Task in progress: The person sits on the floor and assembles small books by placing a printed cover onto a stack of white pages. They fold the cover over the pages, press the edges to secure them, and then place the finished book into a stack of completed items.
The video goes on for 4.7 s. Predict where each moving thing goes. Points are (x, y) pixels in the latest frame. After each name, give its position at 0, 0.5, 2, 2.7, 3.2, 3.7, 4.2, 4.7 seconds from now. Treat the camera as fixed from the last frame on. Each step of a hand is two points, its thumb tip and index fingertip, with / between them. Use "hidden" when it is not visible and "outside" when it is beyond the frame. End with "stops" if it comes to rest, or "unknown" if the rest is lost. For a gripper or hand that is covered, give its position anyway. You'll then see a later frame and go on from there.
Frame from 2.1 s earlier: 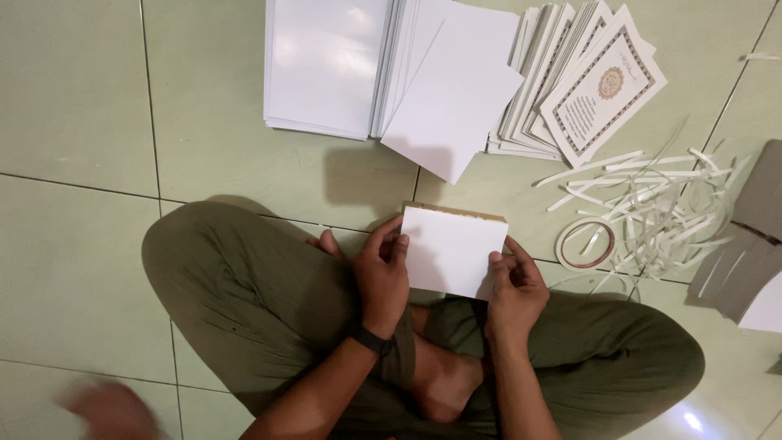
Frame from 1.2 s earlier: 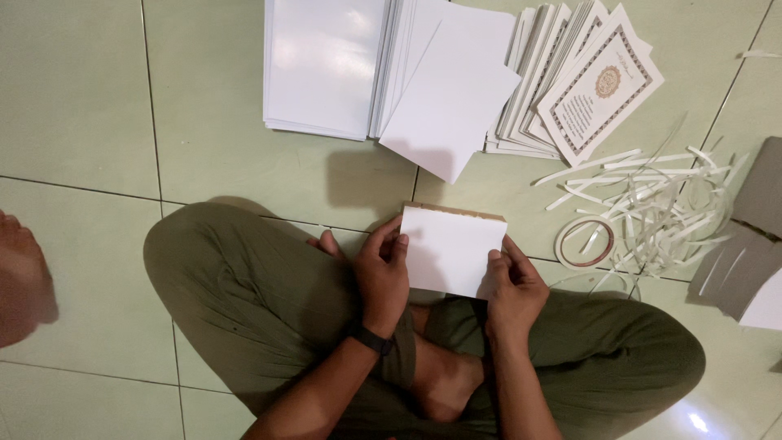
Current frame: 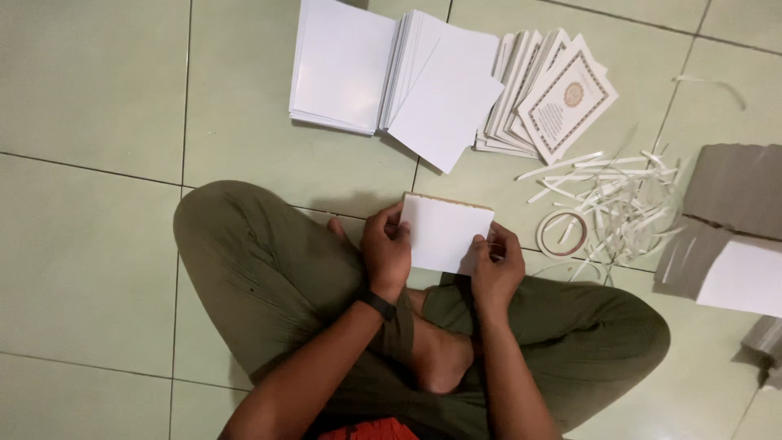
left hand: (406, 223)/(402, 206) (410, 221)/(401, 206) (409, 221)/(400, 203) (408, 223)/(400, 204) (408, 223)/(401, 204) (409, 223)/(402, 203) (410, 227)/(403, 206) (423, 210)/(405, 212)

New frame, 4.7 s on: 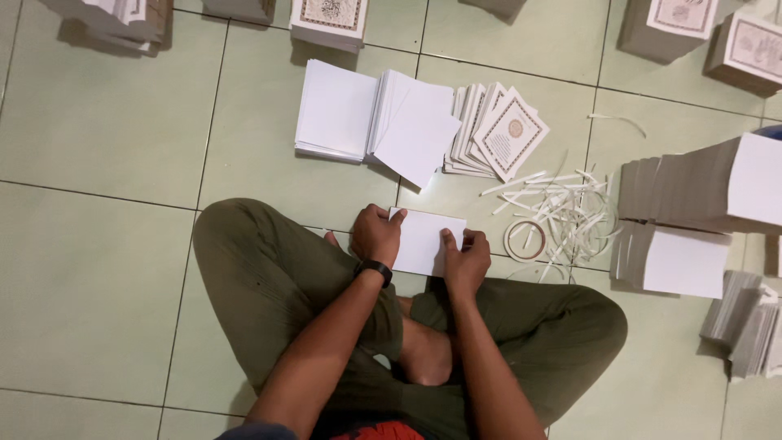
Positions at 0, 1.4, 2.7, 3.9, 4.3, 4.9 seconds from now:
left hand: (404, 212)/(389, 216) (412, 220)/(389, 217) (400, 212)/(389, 212) (426, 241)/(429, 219) (427, 251)/(425, 240) (418, 216)/(434, 235)
right hand: (446, 232)/(465, 233) (434, 219)/(471, 222) (452, 219)/(468, 221) (458, 250)/(488, 231) (485, 252)/(489, 236) (472, 259)/(463, 264)

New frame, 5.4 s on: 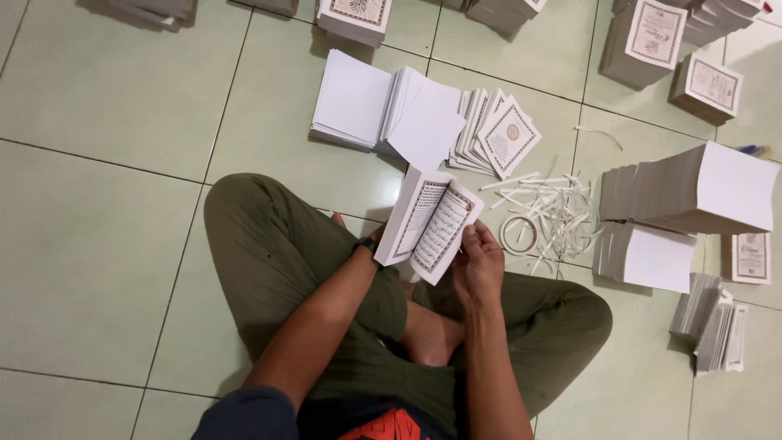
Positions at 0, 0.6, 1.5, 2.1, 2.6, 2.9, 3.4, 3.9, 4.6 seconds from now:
left hand: (442, 185)/(447, 209) (377, 196)/(387, 215) (428, 188)/(430, 210) (426, 217)/(414, 196) (434, 207)/(429, 198) (434, 211)/(431, 214) (432, 213)/(421, 218) stops
right hand: (471, 225)/(468, 220) (484, 228)/(475, 226) (512, 222)/(483, 214) (460, 237)/(464, 235) (445, 212)/(445, 203) (431, 200)/(427, 193) (432, 201)/(431, 203) stops

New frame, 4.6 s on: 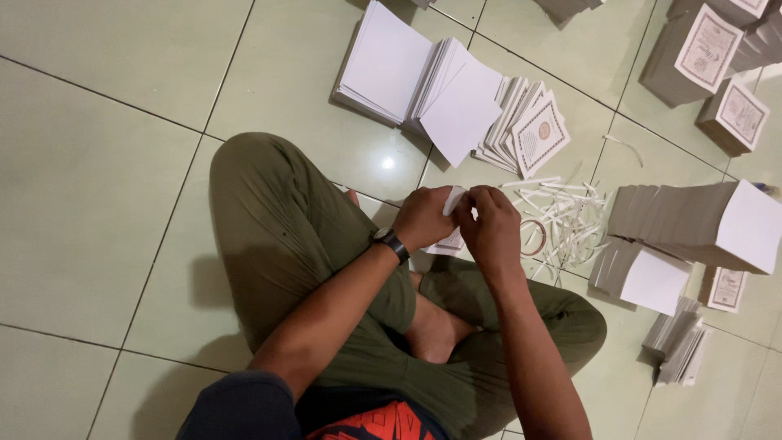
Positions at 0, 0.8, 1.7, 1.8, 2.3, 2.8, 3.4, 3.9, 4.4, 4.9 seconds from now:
small thick book with printed title page: (450, 226) (453, 221) (451, 221) (452, 222) (445, 220) (439, 220) (445, 209) stops
printed cover sheet with gold medallion: (540, 137) (540, 137) (540, 137) (540, 137) (540, 137) (540, 137) (550, 137) (488, 279) (478, 300) (462, 234)
left hand: (465, 207)/(450, 212) (464, 205)/(460, 198) (468, 204)/(470, 195) (469, 203)/(470, 191) (449, 196)/(444, 186) (444, 198)/(427, 180) (439, 184)/(433, 171) (483, 257)/(502, 253) (454, 250)/(469, 234) (436, 205)/(428, 192)
right hand: (468, 199)/(469, 199) (484, 204)/(483, 199) (476, 192)/(478, 187) (483, 191)/(485, 188) (615, 235)/(616, 234) (529, 180)/(553, 151) (559, 161)/(560, 162) (521, 276)/(542, 273) (515, 311)/(533, 277) (494, 241)/(511, 224)

